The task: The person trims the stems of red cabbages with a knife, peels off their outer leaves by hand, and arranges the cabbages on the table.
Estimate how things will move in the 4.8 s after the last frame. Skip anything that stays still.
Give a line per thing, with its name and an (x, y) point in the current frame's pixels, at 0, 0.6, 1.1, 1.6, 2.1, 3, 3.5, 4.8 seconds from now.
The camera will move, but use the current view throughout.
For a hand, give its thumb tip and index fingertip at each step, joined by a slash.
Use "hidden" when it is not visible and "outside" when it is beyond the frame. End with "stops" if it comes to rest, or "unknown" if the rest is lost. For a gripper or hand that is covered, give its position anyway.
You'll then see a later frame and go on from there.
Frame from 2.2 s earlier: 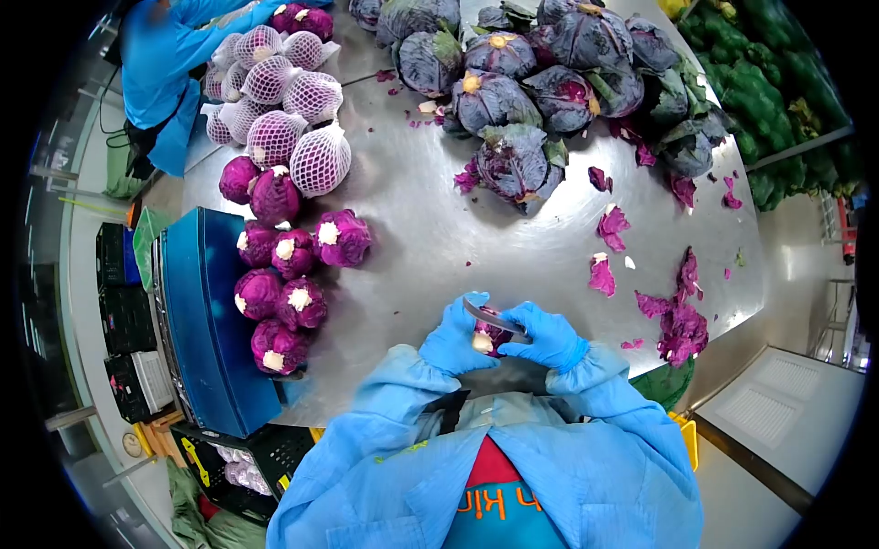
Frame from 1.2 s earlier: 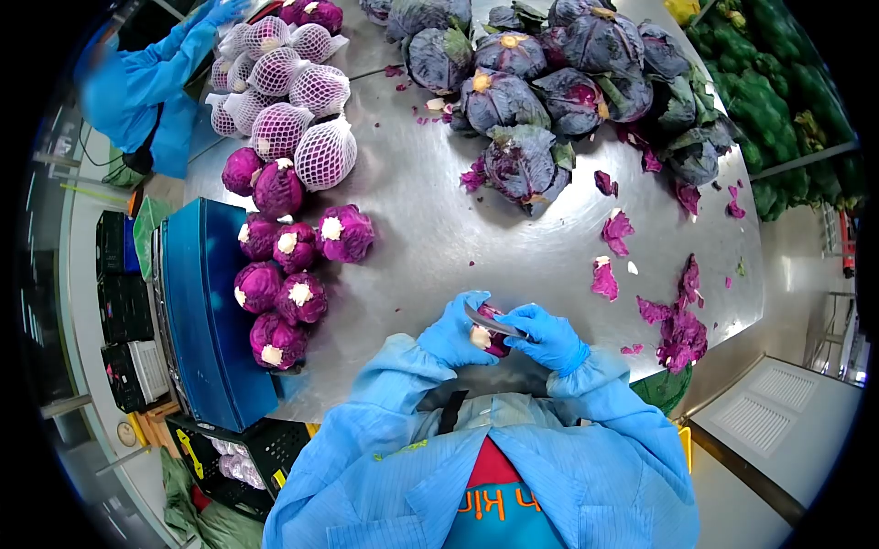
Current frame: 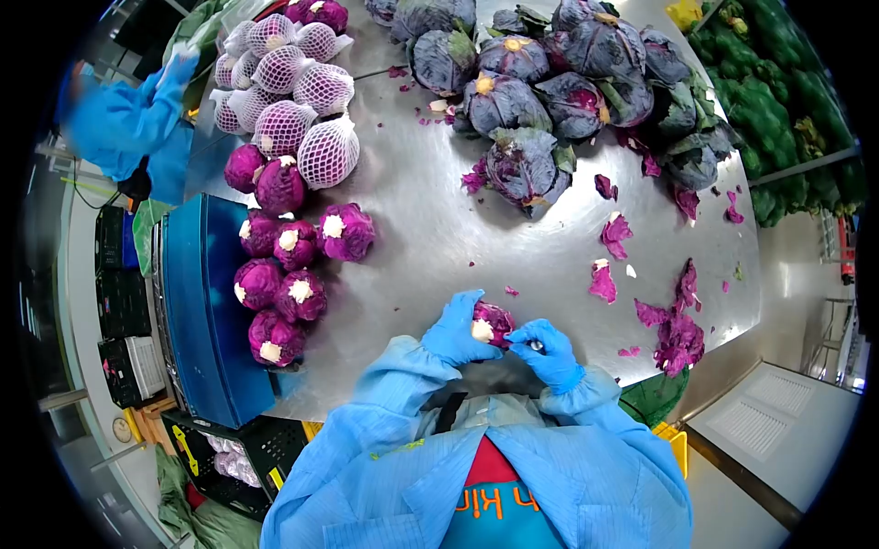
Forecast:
curved knife: (533, 343) (528, 331) (554, 267) (517, 305) (564, 252) (525, 293) (499, 318) hidden
peeled red cabbage: (490, 325) (486, 334) (481, 346) (482, 337) (483, 354) (480, 359) (480, 349) (489, 321)
left hand: (497, 353)/(478, 291) (496, 357)/(453, 307) (481, 379)/(463, 312) (502, 367)/(456, 307) (489, 375)/(478, 320) (464, 369)/(496, 333) (479, 363)/(489, 322) (509, 343)/(460, 294)
right hand: (515, 342)/(518, 334) (508, 355)/(522, 309) (552, 297)/(560, 273) (510, 340)/(503, 321) (560, 282)/(569, 260) (515, 330)/(516, 319) (514, 343)/(516, 330) (461, 426)/(443, 406)

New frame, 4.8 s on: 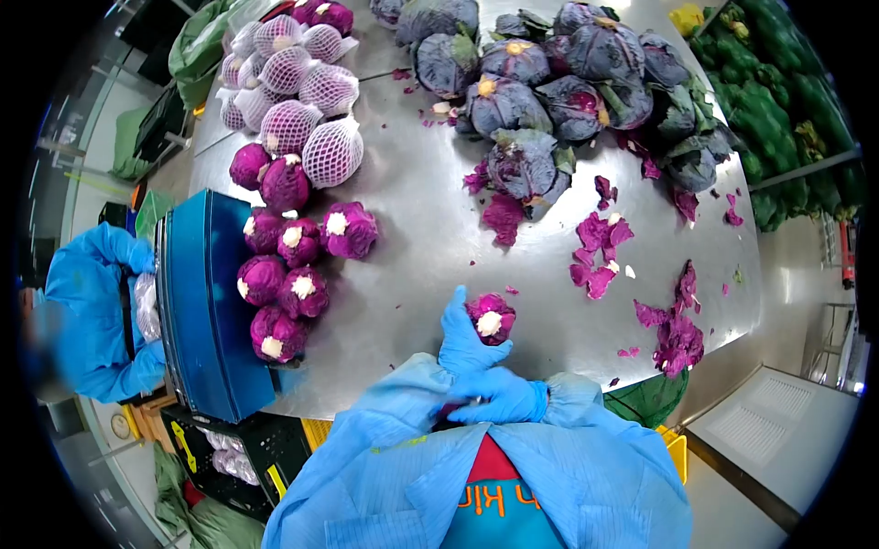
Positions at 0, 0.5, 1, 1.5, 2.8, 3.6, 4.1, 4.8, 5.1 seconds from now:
curved knife: hidden (635, 288) (541, 293) (533, 302) (543, 275) (557, 321) hidden hidden hidden
peeled red cabbage: (489, 318) (433, 326) (409, 233) (389, 189) (446, 309) (489, 362) (476, 343) (485, 321) (486, 314)
left hand: (508, 341)/(460, 292) (393, 330)/(460, 276) (411, 265)/(394, 201) (424, 214)/(353, 187) (442, 332)/(453, 348) (479, 381)/(494, 396) (480, 377)/(458, 311) (501, 350)/(479, 293) (500, 342)/(481, 287)
right hand: (460, 420)/(442, 401) (611, 287)/(616, 272) (522, 316)/(523, 299) (525, 307)/(527, 291) (516, 305)/(518, 275) (538, 335)/(526, 328) (517, 309)/(512, 295) (550, 311)/(534, 313) (527, 329)/(525, 329)

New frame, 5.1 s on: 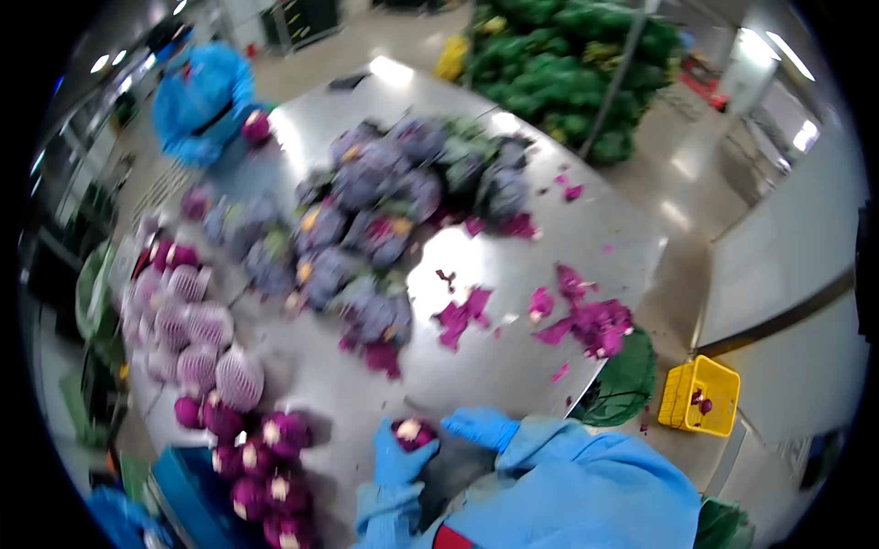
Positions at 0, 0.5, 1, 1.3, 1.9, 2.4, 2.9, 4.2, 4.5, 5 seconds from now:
curved knife: hidden (420, 440) (418, 428) (422, 366) (410, 452) (397, 438) (406, 438) (490, 324) (390, 444) (401, 443)
peeled red cabbage: (412, 435) (413, 434) (412, 429) (424, 437) (412, 447) (407, 442) (412, 442) (402, 456) (409, 456) (409, 458)
left hand: (437, 448)/(396, 419) (435, 446)/(386, 422) (436, 440)/(384, 420) (444, 449)/(396, 421) (435, 454)/(402, 436) (431, 450)/(402, 436) (433, 448)/(402, 432) (427, 468)/(371, 437) (431, 469)/(383, 435) (430, 474)/(388, 434)
right hand: (447, 426)/(451, 425) (441, 449)/(458, 444) (432, 436)/(453, 432) (433, 378)/(448, 388) (430, 457)/(447, 450) (415, 445)/(435, 444) (415, 448)/(428, 440) (484, 356)/(486, 338) (413, 460)/(393, 443) (421, 465)/(415, 439)

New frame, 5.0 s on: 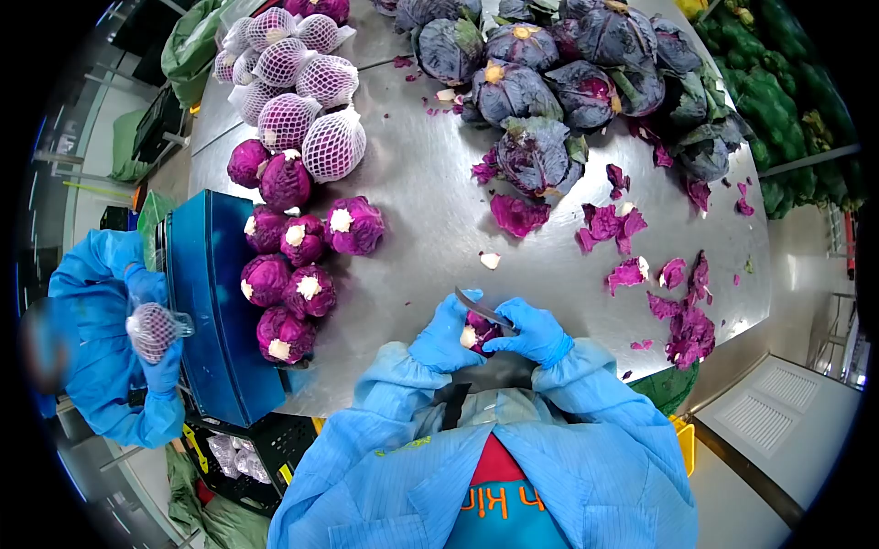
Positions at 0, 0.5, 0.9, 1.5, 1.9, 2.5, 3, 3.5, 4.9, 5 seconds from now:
curved knife: (483, 312) (487, 326) (490, 337) (488, 321) (561, 254) (544, 285) (530, 309) (583, 310) (613, 347) (615, 349)
peeled red cabbage: (479, 332) (477, 322) (452, 344) (458, 338) (491, 344) (500, 329) (507, 333) (415, 183) (368, 176) (368, 176)
left hand: (487, 361)/(476, 293) (490, 348)/(461, 287) (461, 368)/(425, 315) (461, 359)/(446, 308) (497, 377)/(487, 313) (518, 355)/(478, 298) (515, 345)/(488, 302) (435, 204)/(399, 152) (502, 260)/(481, 216) (531, 295)/(514, 248)
right hand: (488, 348)/(499, 317) (558, 332)/(567, 320) (477, 350)/(479, 326) (500, 340)/(500, 324) (557, 275)/(558, 265) (556, 310)/(561, 293) (514, 344)/(524, 337) (574, 298)/(579, 283) (610, 330)/(610, 320) (621, 332)/(621, 322)

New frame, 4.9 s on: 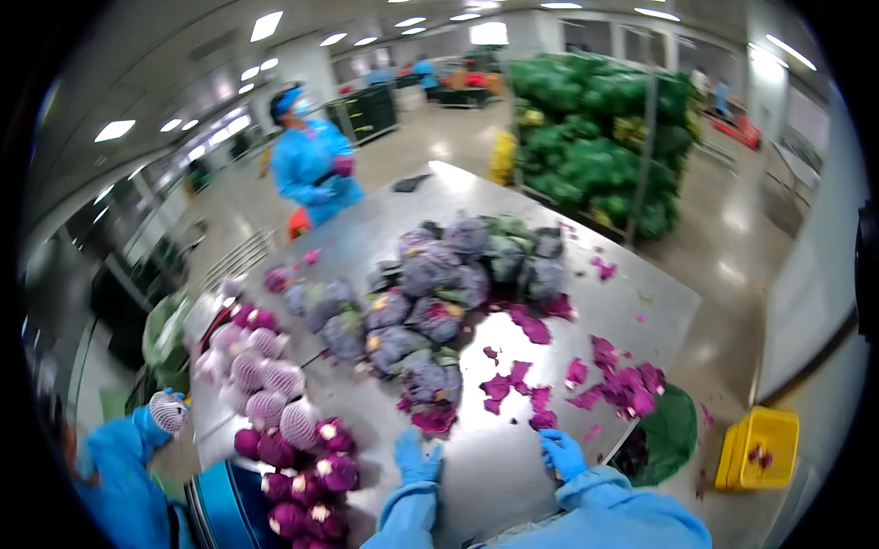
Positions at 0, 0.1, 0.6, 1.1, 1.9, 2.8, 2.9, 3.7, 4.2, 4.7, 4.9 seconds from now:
curved knife: (558, 450) (562, 450) (567, 434) (572, 418) (571, 416) (660, 377) (669, 372) (566, 341) (666, 386) (599, 408) (520, 458)
pile of purple leaf scraps: (629, 388) (629, 388) (629, 388) (629, 388) (629, 388) (629, 388) (629, 388) (584, 384) (665, 419) hidden hidden
left hand: (442, 449)/(414, 430) (471, 458)/(440, 437) (486, 470)/(458, 443) (486, 470)/(457, 443) unknown
right hand: (544, 442)/(542, 437) (555, 437)/(552, 431) (560, 440)/(557, 434) (561, 435)/(559, 438) (558, 435)/(558, 438) (623, 408)/(624, 405) (654, 387)/(658, 378) (581, 359)/(573, 342) (677, 401)/(670, 396) (590, 425)/(583, 413) (519, 478)/(508, 466)

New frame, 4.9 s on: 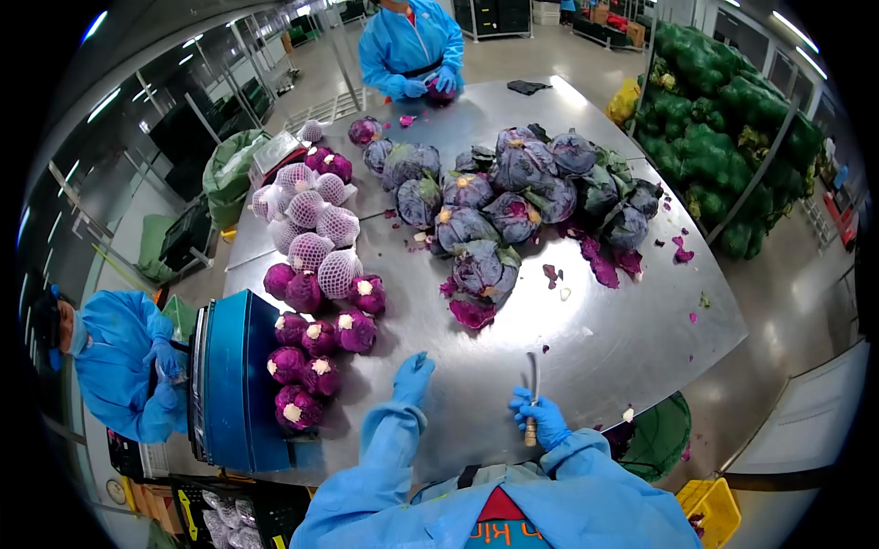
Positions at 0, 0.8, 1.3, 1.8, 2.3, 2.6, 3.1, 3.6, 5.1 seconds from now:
curved knife: (533, 388) (569, 297) (539, 288) (568, 248) (594, 209) (601, 251) hidden hidden (546, 309)
ragged dark cabbage: (483, 270) (520, 319) (531, 320) (531, 320) (531, 320) (531, 320) (531, 320) (531, 320) (525, 332)
dark cabbage with orange stem: (463, 229) (463, 229) (465, 234) (480, 258) (473, 262) stops
large leafy dark cabbage: (522, 163) (522, 163) (522, 163) (519, 169) (555, 197) (565, 254) stops
round dark cabbage: (573, 154) (573, 154) (573, 154) (573, 154) (573, 154) (573, 154) (568, 151) (583, 160) (605, 202)
small dark cabbage with orange stem: (467, 191) (467, 191) (467, 191) (467, 191) (467, 191) (467, 191) (472, 195) (477, 202) (468, 209)
left hand: (431, 361)/(424, 353) (521, 318)/(498, 302) (472, 225)/(439, 209) (489, 261)/(453, 244) (556, 203)/(535, 173) (568, 262)/(561, 244) (479, 194)/(475, 177) (477, 219)/(470, 212) (482, 392)/(464, 388)
right hand: (523, 407)/(518, 391) (557, 316)/(558, 308) (538, 307)/(537, 299) (523, 136)/(536, 133) (588, 198)/(584, 209) (593, 250)/(590, 257) (586, 139)/(584, 130) (585, 154)/(593, 154) (534, 338)/(535, 321)

